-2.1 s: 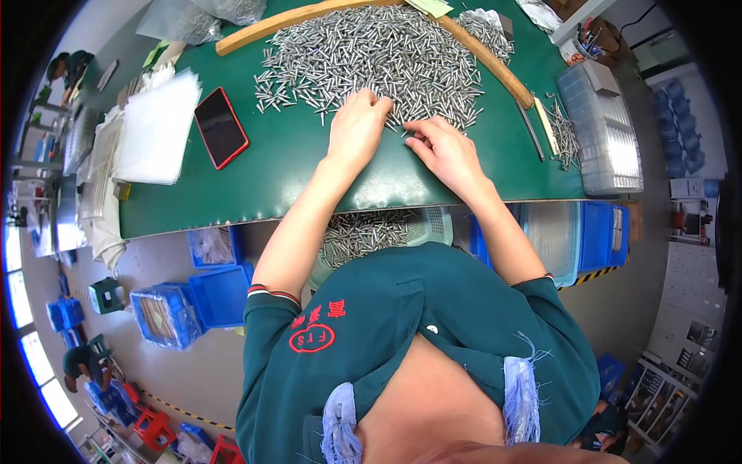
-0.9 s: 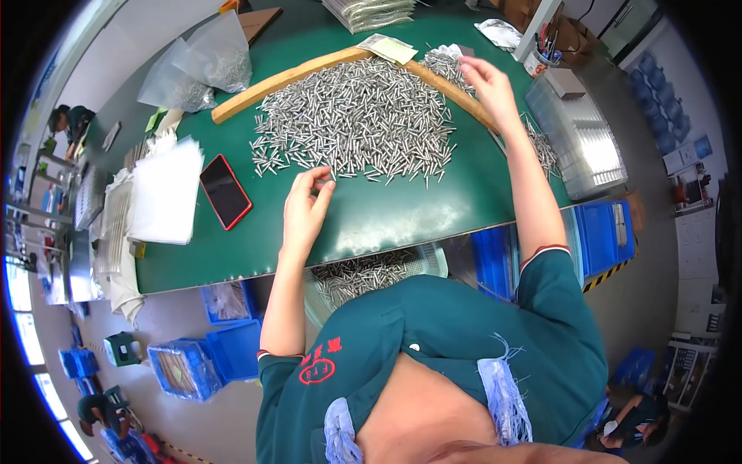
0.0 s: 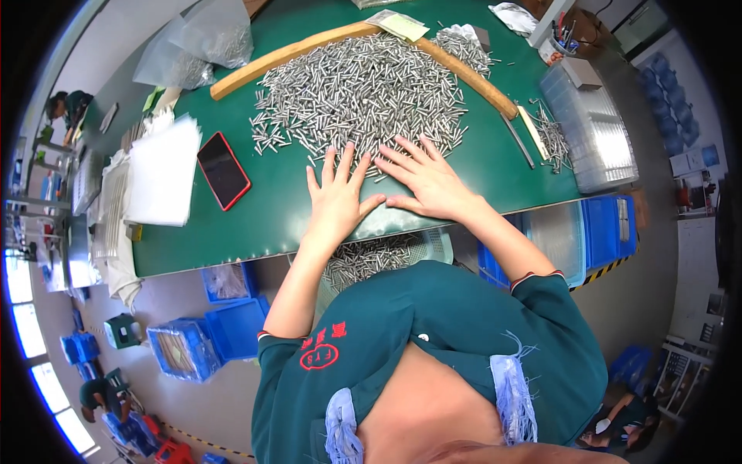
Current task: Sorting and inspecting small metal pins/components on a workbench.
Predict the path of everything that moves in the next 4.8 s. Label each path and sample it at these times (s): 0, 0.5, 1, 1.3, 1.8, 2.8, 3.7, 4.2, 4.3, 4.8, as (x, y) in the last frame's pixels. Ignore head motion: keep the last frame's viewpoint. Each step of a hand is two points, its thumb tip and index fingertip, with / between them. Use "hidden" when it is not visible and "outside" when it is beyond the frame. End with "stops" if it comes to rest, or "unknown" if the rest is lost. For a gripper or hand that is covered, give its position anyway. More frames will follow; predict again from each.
bunch of small metal pins: hidden hidden hidden hidden (375, 195) (375, 201) (376, 214) stops
left hand: (380, 199)/(366, 155) (374, 197)/(350, 153) (348, 180)/(345, 172) (368, 188)/(359, 173) (375, 212)/(373, 204) (363, 201)/(357, 192) (362, 221)/(364, 212) (357, 222)/(360, 216) (361, 225)/(363, 217) (383, 262)/(393, 258)
right hand: (387, 203)/(379, 158) (393, 205)/(388, 161) (420, 188)/(418, 180) (407, 195)/(407, 189) (391, 203)/(392, 195) (386, 207)/(386, 196) (391, 222)/(393, 209) (386, 228)/(387, 204) (386, 229)/(385, 204) (382, 226)/(382, 211)

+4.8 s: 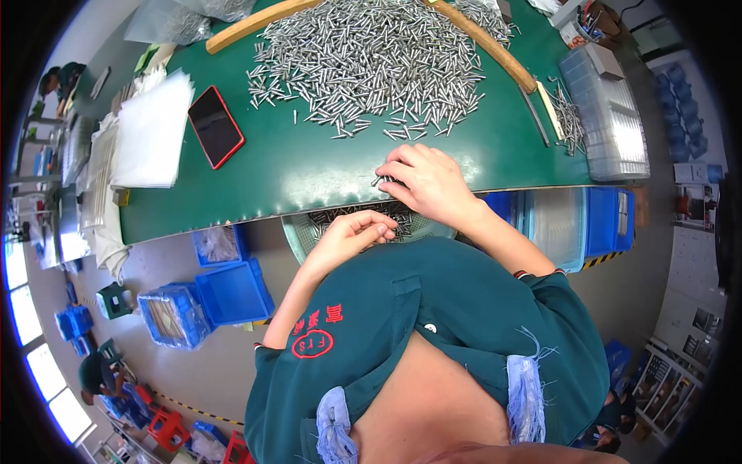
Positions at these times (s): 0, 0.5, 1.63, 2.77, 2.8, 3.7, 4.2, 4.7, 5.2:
bunch of small metal pins: (381, 181) (386, 187) (397, 204) (386, 196) (386, 196) (389, 204) hidden hidden hidden
left hand: (384, 227)/(394, 224) (383, 217)/(397, 213) (393, 209)/(409, 209) (389, 199)/(402, 197) (389, 199)/(402, 196) (341, 180)/(348, 162) (361, 134)/(359, 118) (337, 138)/(335, 128) (365, 166)/(366, 153)
right hand: (385, 189)/(387, 173) (387, 192)/(391, 181) (407, 212)/(385, 190) (396, 196)/(379, 171) (396, 197)/(378, 172) (395, 191)/(385, 194) (397, 149)/(392, 133) (377, 161)/(376, 149) (387, 166)/(384, 152)

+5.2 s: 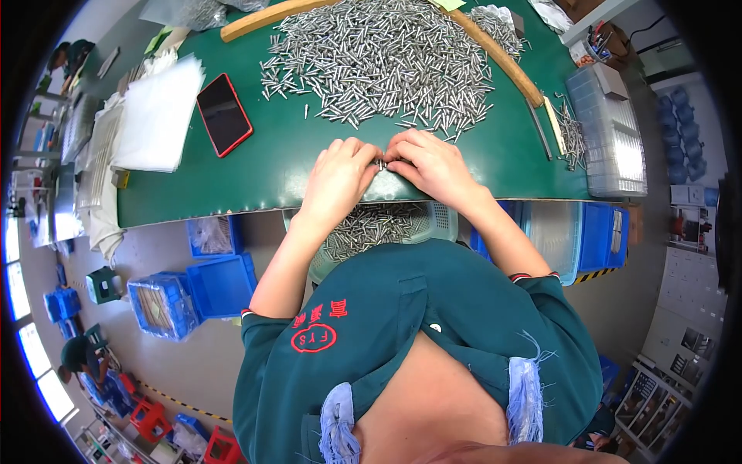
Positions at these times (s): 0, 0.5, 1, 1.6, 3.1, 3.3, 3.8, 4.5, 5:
bunch of small metal pins: (381, 165) (388, 163) (395, 189) (400, 207) (361, 176) (360, 176) (374, 186) (380, 192) (394, 205)
left hand: (371, 166)/(373, 154) (372, 175)/(369, 164) (388, 205)/(405, 208) (400, 210)/(414, 211) (365, 178)/(382, 175) (363, 178)/(380, 174) (380, 189)/(394, 185) (387, 201)/(393, 194) (363, 188)/(368, 181)
right hand: (393, 168)/(391, 153) (386, 176)/(389, 153) (396, 195)/(397, 183) (413, 208)/(392, 189) (423, 164)/(406, 152) (408, 193)/(396, 185) (390, 186)/(386, 174) (391, 184)/(385, 179) (401, 189)/(393, 190)

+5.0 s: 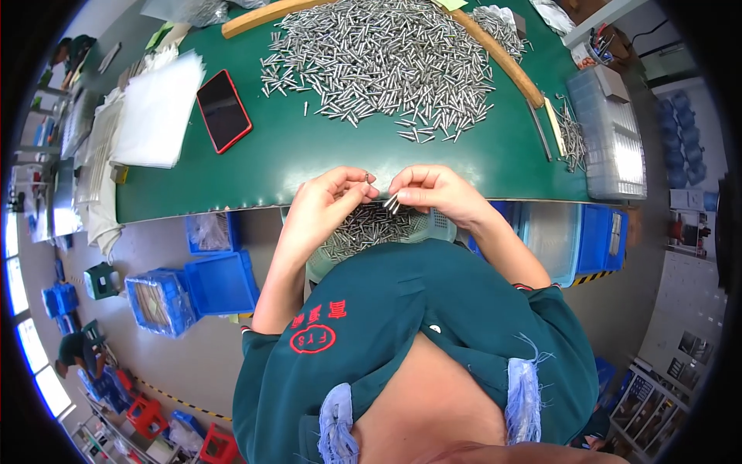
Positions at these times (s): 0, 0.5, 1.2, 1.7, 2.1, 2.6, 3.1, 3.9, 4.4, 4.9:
bunch of small metal pins: hidden hidden hidden hidden (383, 153) (384, 163) (390, 162) (387, 159) (384, 162) (388, 175)
left hand: (361, 186)/(367, 180) (367, 191)/(366, 174) (327, 146)/(329, 132) (367, 137)/(371, 120) (373, 164)/(375, 145) (368, 165)/(375, 161) (377, 128)/(374, 121) (365, 163)/(366, 157) (362, 171)/(362, 161) (385, 218)/(399, 213)
right hand: (400, 188)/(391, 189) (410, 143)/(407, 141) (473, 82)/(463, 70) (412, 156)/(410, 138) (398, 163)/(396, 147) (393, 168)/(392, 157) (388, 171)/(391, 162) (386, 168)/(387, 154) (386, 176)/(386, 149) (389, 181)/(387, 167)

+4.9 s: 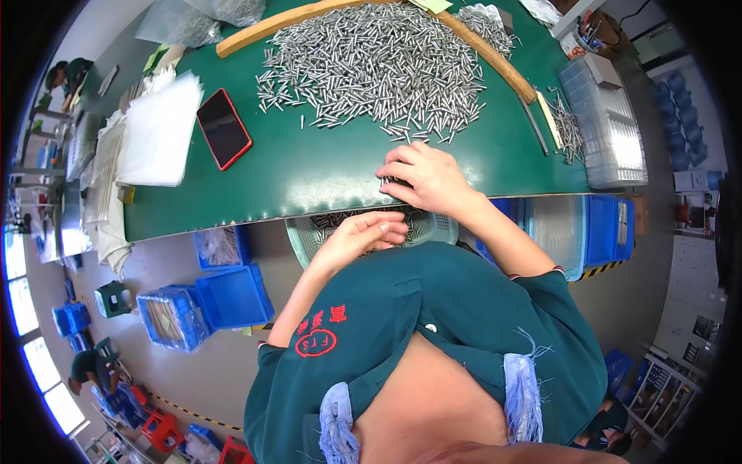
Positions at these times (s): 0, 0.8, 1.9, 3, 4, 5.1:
bunch of small metal pins: (387, 181) (395, 208) (388, 198) (374, 190) (401, 176) hidden
left hand: (387, 223)/(401, 218) (394, 211)/(407, 216) (391, 203)/(402, 203) (377, 193)/(389, 193) (372, 204)/(377, 182) (389, 163)/(382, 146)
right hand: (389, 187)/(386, 173) (409, 213)/(387, 191) (406, 201)/(387, 170) (401, 161)/(385, 143) (404, 163)/(391, 168) (416, 150)/(417, 142)

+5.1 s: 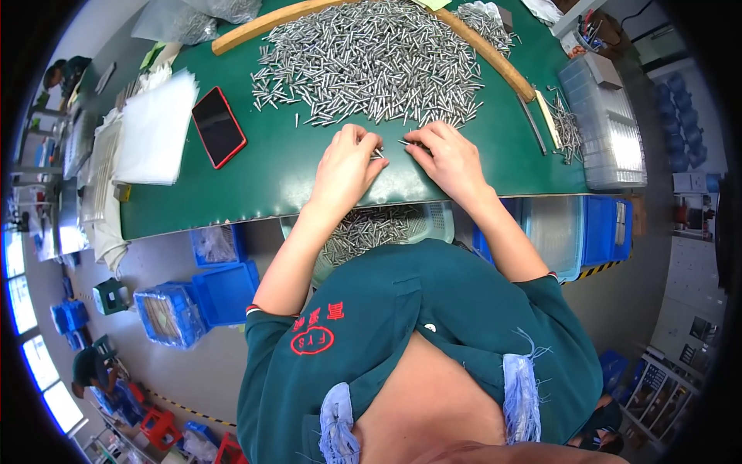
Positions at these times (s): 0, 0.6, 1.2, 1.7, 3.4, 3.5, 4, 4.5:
bunch of small metal pins: (378, 152) (357, 178) (352, 173) (356, 179) (360, 178) (363, 179) (390, 212) (386, 207)
left hand: (384, 162)/(378, 144) (358, 185)/(356, 167) (349, 185)/(341, 166) (346, 190)/(344, 176) (347, 187)/(342, 172) (350, 204)/(354, 197) (376, 209)/(393, 213) (385, 211)/(401, 210)
right hand: (412, 149)/(413, 140) (385, 170)/(387, 160) (372, 182)/(368, 171) (375, 180)/(366, 170) (365, 186)/(362, 169) (364, 185)/(363, 172) (390, 219)/(382, 205) (398, 211)/(377, 193)

